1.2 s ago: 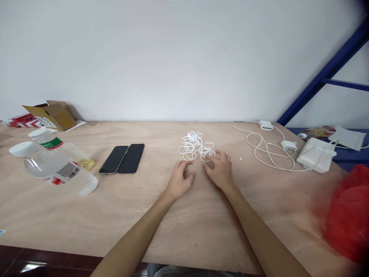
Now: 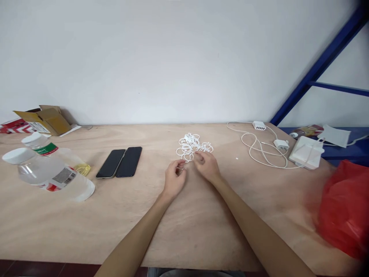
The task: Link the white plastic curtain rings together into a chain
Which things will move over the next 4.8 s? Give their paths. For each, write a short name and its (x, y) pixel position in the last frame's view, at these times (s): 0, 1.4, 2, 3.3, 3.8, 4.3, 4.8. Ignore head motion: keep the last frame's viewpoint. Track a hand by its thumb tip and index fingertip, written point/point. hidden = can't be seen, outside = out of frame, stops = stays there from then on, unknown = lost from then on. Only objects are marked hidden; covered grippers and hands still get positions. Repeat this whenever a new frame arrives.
white plastic curtain ring: (189, 158) (192, 165) (192, 182) stops
white plastic curtain ring: hidden (190, 157) (190, 157) (187, 172) (181, 175) stops
white plastic curtain ring: hidden hidden hidden hidden (206, 153) (205, 153) (212, 149)
left hand: (185, 169)/(186, 162) (194, 171)/(190, 160) (189, 182)/(195, 170) (190, 173)/(190, 165) (183, 178)/(191, 166) (183, 176)/(190, 166) (186, 172)/(187, 164)
right hand: (195, 158)/(195, 153) (198, 160)/(193, 163) (196, 162)/(191, 159) (192, 164)/(189, 166) (205, 160)/(206, 149) (207, 157)/(204, 157) (215, 148)/(216, 152)

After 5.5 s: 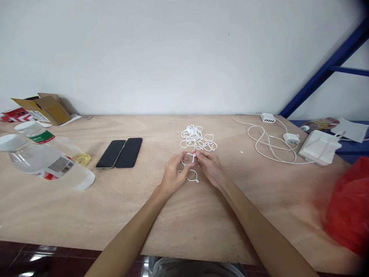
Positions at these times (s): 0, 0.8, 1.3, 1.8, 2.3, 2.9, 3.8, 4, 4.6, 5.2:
white plastic curtain ring: hidden (198, 152) (194, 152) (188, 156) (188, 158) (184, 162) (186, 158) (185, 162) (183, 167) hidden
left hand: (192, 163)/(189, 153) (186, 167)/(189, 155) (190, 162)/(186, 149) (191, 161)/(185, 147) (192, 162)/(191, 155) (178, 160)/(183, 152) (192, 164)/(189, 152) (191, 164)/(190, 156) (185, 170)/(192, 158) (190, 163)/(184, 147)
right hand: (196, 151)/(192, 153) (198, 155)/(197, 150) (197, 151)/(194, 153) (193, 155)/(192, 159) (195, 153)/(192, 153) (194, 165)/(189, 164) (193, 155)/(191, 157) (193, 156)/(190, 156) (197, 154)/(193, 145) (194, 151)/(191, 155)

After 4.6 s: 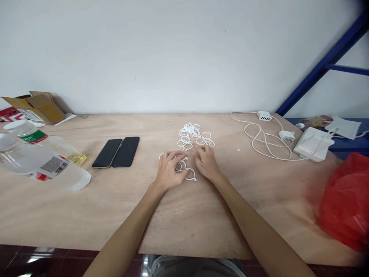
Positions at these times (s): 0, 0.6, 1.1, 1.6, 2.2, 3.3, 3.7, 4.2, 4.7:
white plastic curtain ring: (188, 146) (186, 150) (182, 156) (183, 158) (186, 163) hidden hidden hidden hidden
white plastic curtain ring: hidden hidden (210, 144) (210, 144) (212, 144) (185, 158) (185, 158) (183, 161) hidden
white plastic curtain ring: hidden hidden hidden hidden hidden (205, 146) (205, 146) (197, 147) (184, 161)
left hand: (183, 168)/(189, 156) (188, 161)/(181, 145) (187, 158)/(182, 152) (188, 160)/(184, 156) (185, 163)/(184, 150) (189, 163)/(189, 158) (188, 163)/(189, 155) (186, 164)/(185, 148) (185, 162)/(184, 151)
right hand: (195, 152)/(191, 143) (191, 149)/(189, 153) (188, 153)/(187, 149) (189, 154)/(188, 153) (212, 149)/(209, 146) (191, 151)/(188, 153) (192, 150)/(190, 153) (199, 151)/(195, 150) (188, 157)/(181, 158)

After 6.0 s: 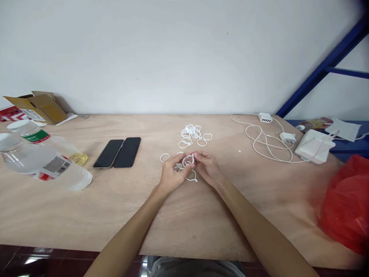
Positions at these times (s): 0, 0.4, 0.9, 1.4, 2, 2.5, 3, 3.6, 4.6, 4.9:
white plastic curtain ring: (202, 142) (202, 142) (181, 152) (185, 159) (184, 160) hidden hidden hidden hidden hidden
white plastic curtain ring: hidden hidden hidden hidden (186, 141) (185, 145) (204, 152) (186, 157) (189, 160) (189, 160)
left hand: (193, 164)/(190, 157) (186, 170)/(191, 157) (186, 156)/(185, 151) (189, 160)/(190, 160) (187, 163)/(188, 157) (180, 160)/(181, 151) (182, 159)/(183, 154) (188, 162)/(188, 154) (191, 164)/(189, 162) (189, 163)/(189, 159)
right hand: (194, 153)/(192, 155) (198, 153)/(199, 143) (186, 158)/(183, 157) (190, 153)/(186, 153) (190, 151)/(187, 154) (186, 148)/(184, 149) (202, 150)/(202, 154) (191, 158)/(188, 156) (195, 152)/(193, 158) (195, 153)/(194, 158)

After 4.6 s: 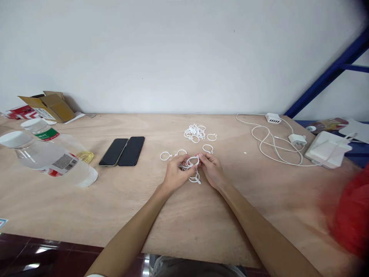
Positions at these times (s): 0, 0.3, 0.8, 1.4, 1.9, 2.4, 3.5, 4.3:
white plastic curtain ring: (208, 148) (208, 148) (208, 148) (206, 149) (191, 159) (193, 161) hidden hidden
white plastic curtain ring: (212, 137) (212, 137) (212, 137) (212, 137) (212, 137) (212, 137) (190, 151) (194, 160)
left hand: (194, 165)/(193, 162) (193, 164)/(192, 159) (192, 162)/(192, 160) (185, 164)/(190, 151) (196, 165)/(191, 151) (195, 165)/(195, 156) (189, 159)/(190, 153) (195, 167)/(196, 155)
right hand: (199, 153)/(197, 158) (199, 153)/(197, 159) (198, 153)/(197, 159) (206, 154)/(203, 153) (197, 155)/(194, 162) (199, 156)/(194, 158) (193, 159)/(192, 159) (196, 154)/(194, 156)

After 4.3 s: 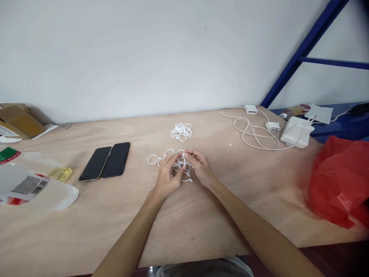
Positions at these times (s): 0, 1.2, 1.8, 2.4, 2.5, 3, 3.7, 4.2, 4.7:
white plastic curtain ring: (182, 138) (176, 149) (180, 159) hidden hidden hidden hidden hidden hidden
white plastic curtain ring: hidden hidden hidden (178, 138) (180, 139) (182, 139) (182, 159) (182, 158) hidden
left hand: (184, 166)/(184, 154) (180, 159)/(169, 145) (184, 165)/(183, 152) (177, 168)/(180, 151) (176, 169)/(180, 151) (175, 166)/(177, 153) (187, 167)/(186, 156) (184, 166)/(183, 155) (184, 166)/(182, 153)
right hand: (183, 154)/(182, 155) (176, 149)/(176, 151) (182, 153)/(180, 153) (179, 140)/(180, 141) (176, 140)/(179, 138) (177, 139)/(178, 137) (187, 157)/(185, 155) (185, 149)/(186, 154) (187, 132)/(187, 132)

